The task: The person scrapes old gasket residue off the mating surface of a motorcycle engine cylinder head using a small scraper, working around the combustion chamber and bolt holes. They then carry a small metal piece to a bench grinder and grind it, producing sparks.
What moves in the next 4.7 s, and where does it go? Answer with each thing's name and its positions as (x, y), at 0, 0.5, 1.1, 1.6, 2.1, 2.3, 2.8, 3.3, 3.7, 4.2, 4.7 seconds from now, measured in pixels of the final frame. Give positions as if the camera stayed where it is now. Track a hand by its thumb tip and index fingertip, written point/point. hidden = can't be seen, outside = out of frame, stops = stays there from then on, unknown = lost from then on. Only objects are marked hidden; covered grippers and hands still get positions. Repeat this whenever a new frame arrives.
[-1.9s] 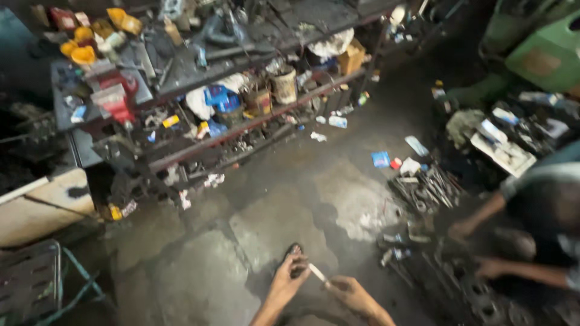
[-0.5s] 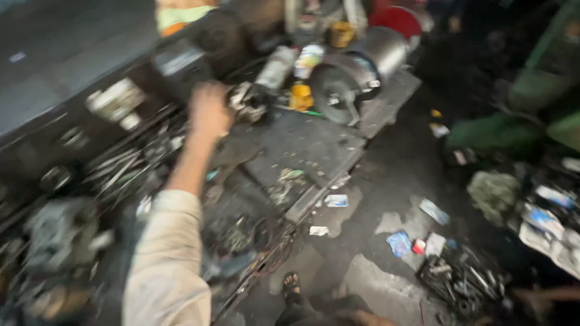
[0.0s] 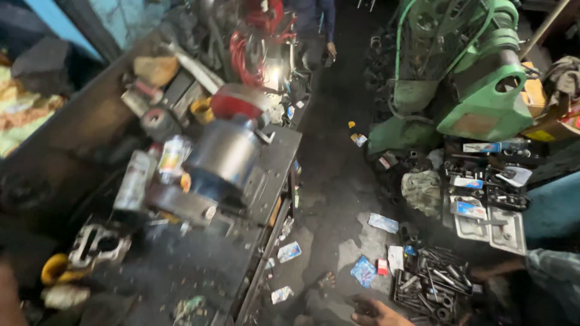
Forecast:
small metal scraper blade with dark handle: hidden (360, 175) (332, 163) (322, 146) (295, 143) (289, 143) (284, 143) (285, 141) (283, 142) (301, 120) (302, 176)
right hand: (351, 314)/(349, 297) (364, 176)/(358, 175) (337, 161)/(337, 159) (325, 139)/(321, 137) (289, 131)/(284, 128) (282, 132)/(278, 130) (278, 135)/(274, 134) (276, 135)/(271, 134) (275, 136)/(271, 136) (300, 112)/(293, 115) (300, 165)/(292, 166)

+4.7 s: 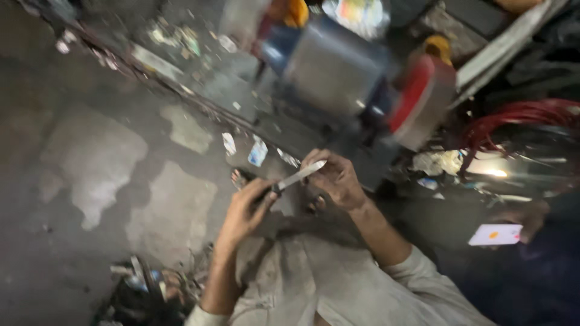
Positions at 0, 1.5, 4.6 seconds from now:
small metal scraper blade with dark handle: (297, 177) outside outside
left hand: (274, 195)/(275, 183) outside outside
right hand: (309, 177)/(309, 166) (309, 26)/(323, 19) unknown

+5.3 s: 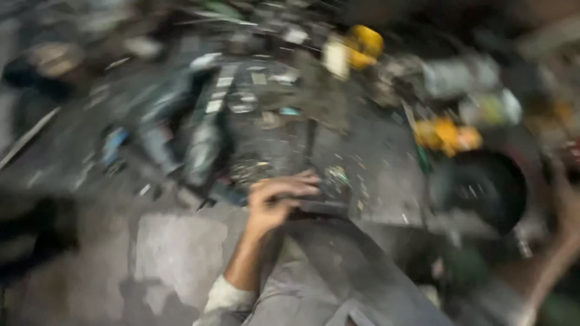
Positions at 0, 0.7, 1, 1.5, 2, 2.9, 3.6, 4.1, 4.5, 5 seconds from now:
small metal scraper blade with dark handle: (290, 196) (364, 168) (410, 249) (492, 318) (532, 287) (515, 228) (528, 222) stops
left hand: (298, 200)/(303, 191) (368, 164)/(380, 158) (426, 253)/(424, 245) outside (494, 290)/(491, 277) (503, 236)/(494, 227) (537, 226)/(530, 218) (540, 226)/(535, 220) (548, 228)/(540, 222) (539, 231)/(530, 220)
right hand: (555, 172)/(561, 170) (555, 177)/(551, 174) (474, 258)/(469, 257) outside/(491, 310) (561, 300)/(543, 285) (535, 222)/(539, 219) (532, 210)/(531, 204) stops

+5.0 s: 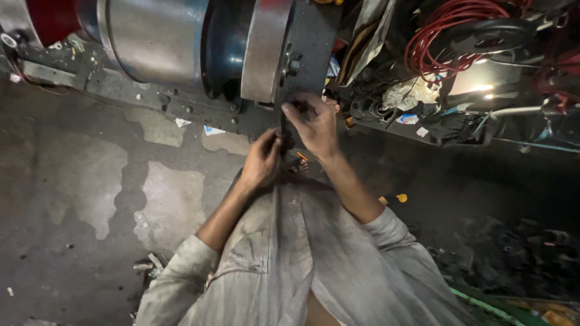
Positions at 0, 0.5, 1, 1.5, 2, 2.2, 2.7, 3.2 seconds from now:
small metal scraper blade with dark handle: (283, 121) (287, 119) (282, 118) (286, 118) (300, 120) (298, 119) (282, 121) (285, 120)
left hand: (286, 130)/(291, 120) (274, 144)/(275, 133) (282, 129)/(291, 119) (287, 132)/(294, 125) (278, 143)/(280, 128) (274, 145)/(276, 131) (282, 135)/(290, 131) (286, 135)/(294, 131)
right hand: (286, 106)/(288, 97) (298, 110)/(300, 97) (289, 102)/(291, 96) (292, 102)/(294, 95) (313, 112)/(314, 105) (312, 114)/(314, 105) (292, 106)/(296, 101) (291, 103)/(295, 97)

